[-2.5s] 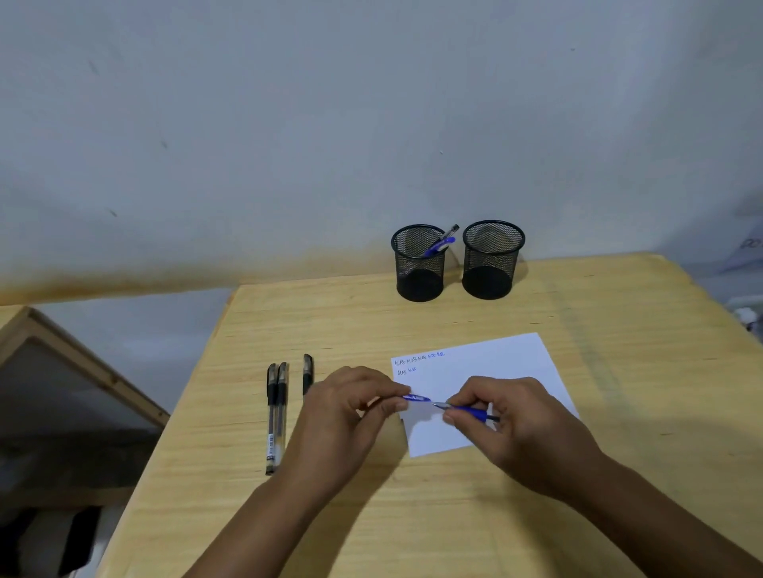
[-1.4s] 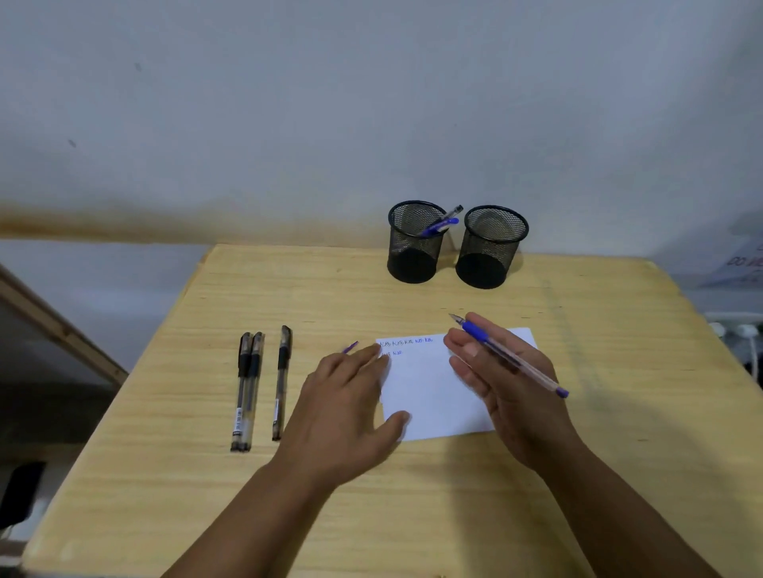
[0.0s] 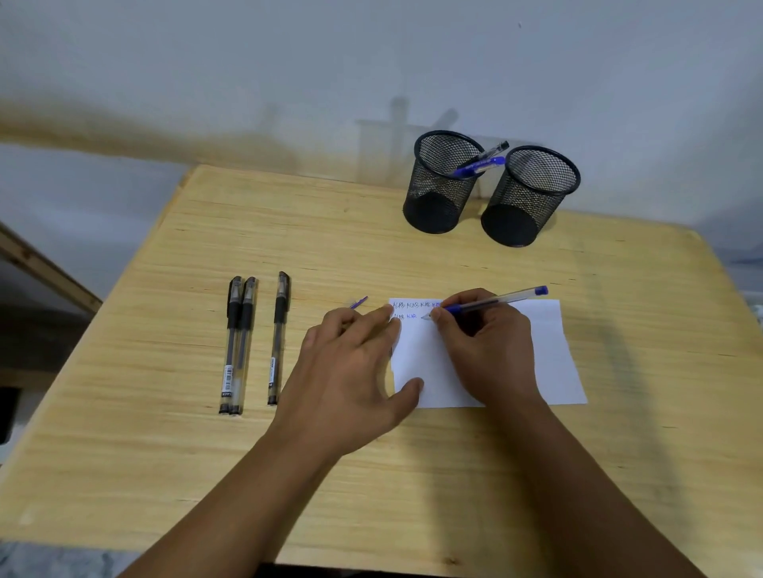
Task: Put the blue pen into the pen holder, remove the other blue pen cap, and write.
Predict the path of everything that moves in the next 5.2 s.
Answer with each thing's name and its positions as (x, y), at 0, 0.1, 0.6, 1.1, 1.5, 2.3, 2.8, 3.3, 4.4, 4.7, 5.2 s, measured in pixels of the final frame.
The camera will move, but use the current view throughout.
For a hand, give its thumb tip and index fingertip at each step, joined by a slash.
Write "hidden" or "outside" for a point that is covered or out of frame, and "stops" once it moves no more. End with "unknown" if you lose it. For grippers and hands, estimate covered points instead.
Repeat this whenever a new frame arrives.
blue pen: (489, 301) (489, 300) (489, 301) (490, 299) (491, 299) (493, 302) (555, 298) (554, 343) (552, 387) (542, 401) (536, 269)
blue pen cap: (359, 303) (359, 303) (359, 303) (359, 303) (359, 303) (359, 303) (359, 303) (347, 310) (438, 380) (433, 398) (465, 333)
left hand: (416, 384)/(396, 333) (416, 383)/(396, 333) (416, 382)/(396, 334) (416, 382)/(397, 331) (417, 382)/(398, 331) (417, 383)/(398, 330) (416, 382)/(402, 339) (342, 314)/(343, 306) (423, 388)/(432, 371) (420, 407)/(428, 385) (464, 348)/(471, 327)
right hand: (438, 306)/(443, 308) (437, 304)/(442, 306) (441, 304)/(445, 305) (441, 303)/(445, 304) (441, 304)/(447, 304) (443, 306)/(451, 306) (495, 294)/(497, 292) (488, 346)/(489, 345) (462, 391)/(481, 376) (444, 409)/(465, 404) (483, 318)/(499, 310)

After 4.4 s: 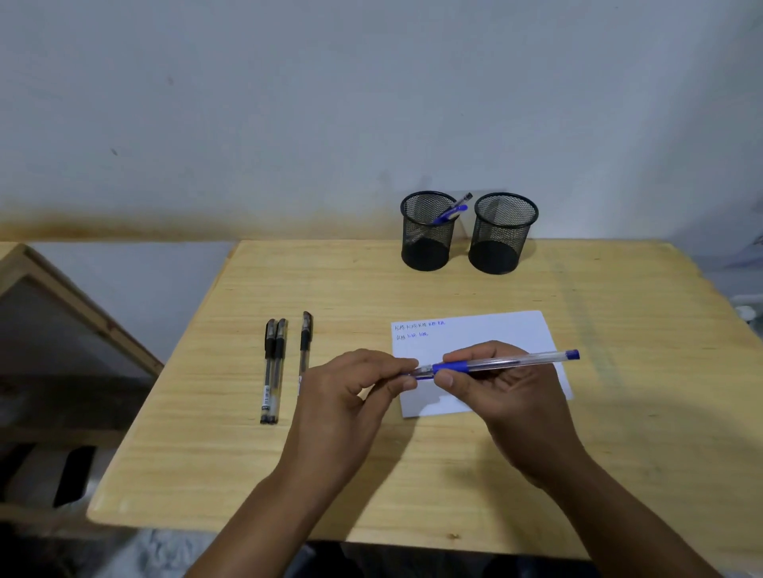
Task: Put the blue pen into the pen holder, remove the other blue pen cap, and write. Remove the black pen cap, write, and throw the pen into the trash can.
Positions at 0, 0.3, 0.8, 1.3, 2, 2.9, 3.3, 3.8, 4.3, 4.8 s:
blue pen: (497, 364) (493, 375) (480, 280) (467, 211) (437, 217) stops
blue pen cap: (420, 373) (417, 387) (439, 336) hidden hidden hidden hidden hidden hidden hidden
black pen: (304, 355) (304, 355) (304, 355) (304, 355) (304, 355) (303, 363) (362, 339) (447, 350) (452, 362) (477, 347)
black pen cap: (308, 322) (308, 322) (308, 322) (308, 322) (308, 322) (306, 330) (339, 329) (414, 348) (415, 359) (352, 337)
left hand: (407, 378)/(412, 364) (406, 392)/(411, 375) (437, 346)/(440, 329) (419, 262)/(399, 246) (436, 231)/(404, 209) (297, 319)/(318, 321) (344, 327)/(353, 322) (412, 344)/(420, 342) (414, 355)/(419, 351) (355, 338)/(360, 335)
right hand: (434, 375)/(442, 359) (422, 390)/(434, 383) (447, 321)/(460, 315) (493, 223)/(484, 219) (433, 209)/(437, 205) (312, 367)/(313, 354) (369, 345)/(363, 334) (424, 349)/(418, 352) (425, 358)/(430, 360) (466, 349)/(458, 331)

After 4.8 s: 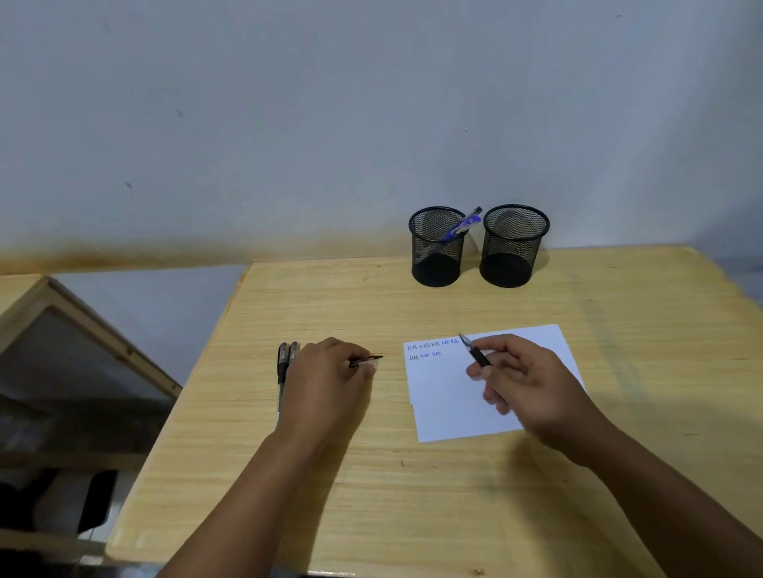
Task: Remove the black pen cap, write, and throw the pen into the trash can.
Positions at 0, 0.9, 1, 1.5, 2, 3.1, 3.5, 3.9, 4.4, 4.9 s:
black pen: (491, 369) (515, 329) (507, 328) (495, 326) (493, 328) (537, 325) (540, 335) (533, 333) (551, 339) (581, 371)
black pen cap: (364, 359) (360, 352) (360, 352) (360, 352) (360, 352) (360, 352) (356, 350) (421, 343) (460, 356) (506, 366)
left hand: (366, 359)/(371, 356) (434, 423)/(415, 372) (435, 422)/(416, 372) (431, 421)/(415, 372) (432, 422)/(416, 373) (407, 392)/(398, 356) (345, 353)/(350, 354) (405, 347)/(412, 336) (438, 357)/(449, 345) (488, 369)/(503, 359)
right hand: (481, 369)/(471, 350) (473, 337)/(468, 335) (467, 337)/(463, 333) (453, 338)/(462, 339) (451, 340)/(459, 340) (490, 335)/(491, 330) (502, 335)/(497, 333) (491, 340)/(498, 335) (509, 344)/(515, 337) (534, 369)/(538, 362)

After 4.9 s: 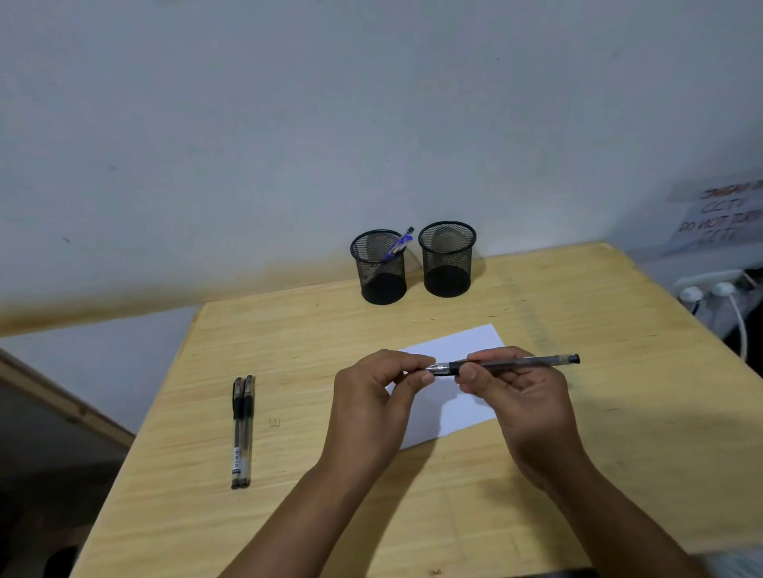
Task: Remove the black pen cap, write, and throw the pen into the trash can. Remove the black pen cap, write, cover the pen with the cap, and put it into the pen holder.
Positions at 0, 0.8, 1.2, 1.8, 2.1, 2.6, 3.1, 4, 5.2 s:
black pen: (505, 365) outside outside hidden hidden hidden hidden hidden hidden
black pen cap: (436, 369) outside hidden hidden hidden hidden hidden hidden hidden
black pen: (247, 431) (247, 431) (247, 431) (247, 431) (247, 431) (243, 412) (239, 393) (347, 337) (384, 356)
black pen cap: (249, 386) (249, 386) (249, 386) (249, 386) (249, 386) (252, 385) (255, 383) (326, 322) hidden
left hand: (425, 374)/(435, 363) outside outside (658, 413)/(654, 383) (453, 350)/(455, 326) (262, 369)/(261, 349) (248, 370)/(250, 376) (327, 317)/(328, 316) (333, 350)/(342, 334)
right hand: (464, 369)/(467, 362) outside outside outside (622, 356)/(618, 356) (301, 405)/(295, 406) (253, 435)/(266, 428) (346, 342)/(341, 349) (401, 338)/(377, 317)

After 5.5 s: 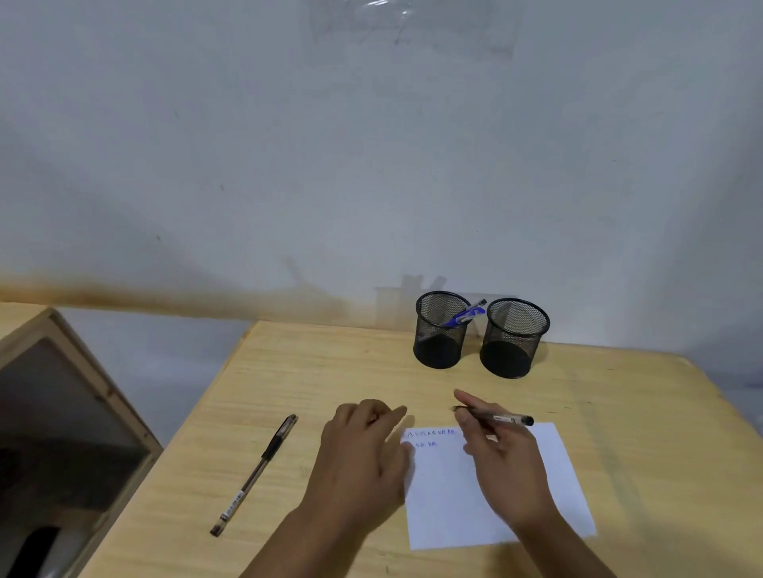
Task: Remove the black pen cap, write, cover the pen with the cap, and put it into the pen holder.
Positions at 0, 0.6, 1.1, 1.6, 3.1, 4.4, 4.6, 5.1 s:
black pen: (494, 416) (494, 433) (490, 432) (495, 434) (519, 432) (500, 427) (508, 423) (508, 419)
black pen cap: hidden (371, 417) (371, 417) (371, 417) (371, 417) (394, 399) (399, 396) (420, 402)
left hand: (404, 435)/(405, 400) (418, 479)/(412, 437) (418, 483)/(411, 441) (418, 483)/(411, 441) (419, 481)/(412, 438) (394, 405)/(402, 378) (403, 397)/(406, 400) (423, 403)/(427, 409)
right hand: (461, 409)/(452, 395) (452, 440)/(458, 447) (450, 444)/(455, 445) (450, 443)/(459, 446) (469, 433)/(474, 435) (444, 431)/(448, 419) (454, 423)/(458, 411) (457, 419)/(463, 407)

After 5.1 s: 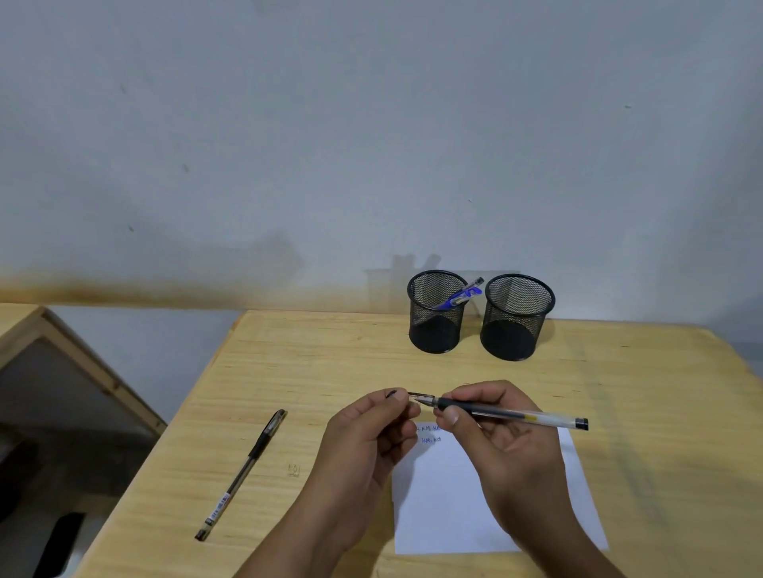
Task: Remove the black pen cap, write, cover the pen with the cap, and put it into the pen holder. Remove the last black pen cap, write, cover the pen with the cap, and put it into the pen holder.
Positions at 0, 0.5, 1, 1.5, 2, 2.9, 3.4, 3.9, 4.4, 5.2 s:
black pen: (503, 414) (489, 417) (498, 396) (539, 288) (540, 299) (505, 317) stops
black pen cap: (408, 396) (414, 406) (432, 403) hidden hidden hidden hidden hidden hidden hidden
black pen: (241, 474) (241, 474) (241, 474) (241, 474) (241, 474) (328, 453) (381, 440) (455, 413) (477, 446) (509, 428)
black pen cap: (275, 421) (275, 421) (275, 421) (275, 421) (275, 421) (278, 407) (347, 397) (411, 400) (367, 411) (369, 411)
left hand: (409, 398)/(415, 404) (420, 406)/(428, 412) (439, 408)/(449, 416) (514, 339)/(488, 325) (523, 326)/(501, 326) (288, 410)/(285, 407) (340, 388)/(343, 385) (420, 406)/(420, 397) (368, 408)/(369, 408) (422, 494)/(407, 431)
right hand: (447, 414)/(453, 402) (441, 425)/(451, 410) (455, 410)/(463, 396) (548, 303)/(542, 297) (531, 301)/(530, 296) (302, 456)/(304, 446) (356, 423)/(359, 421) (426, 407)/(429, 416) (469, 409)/(457, 395) (463, 436)/(462, 439)

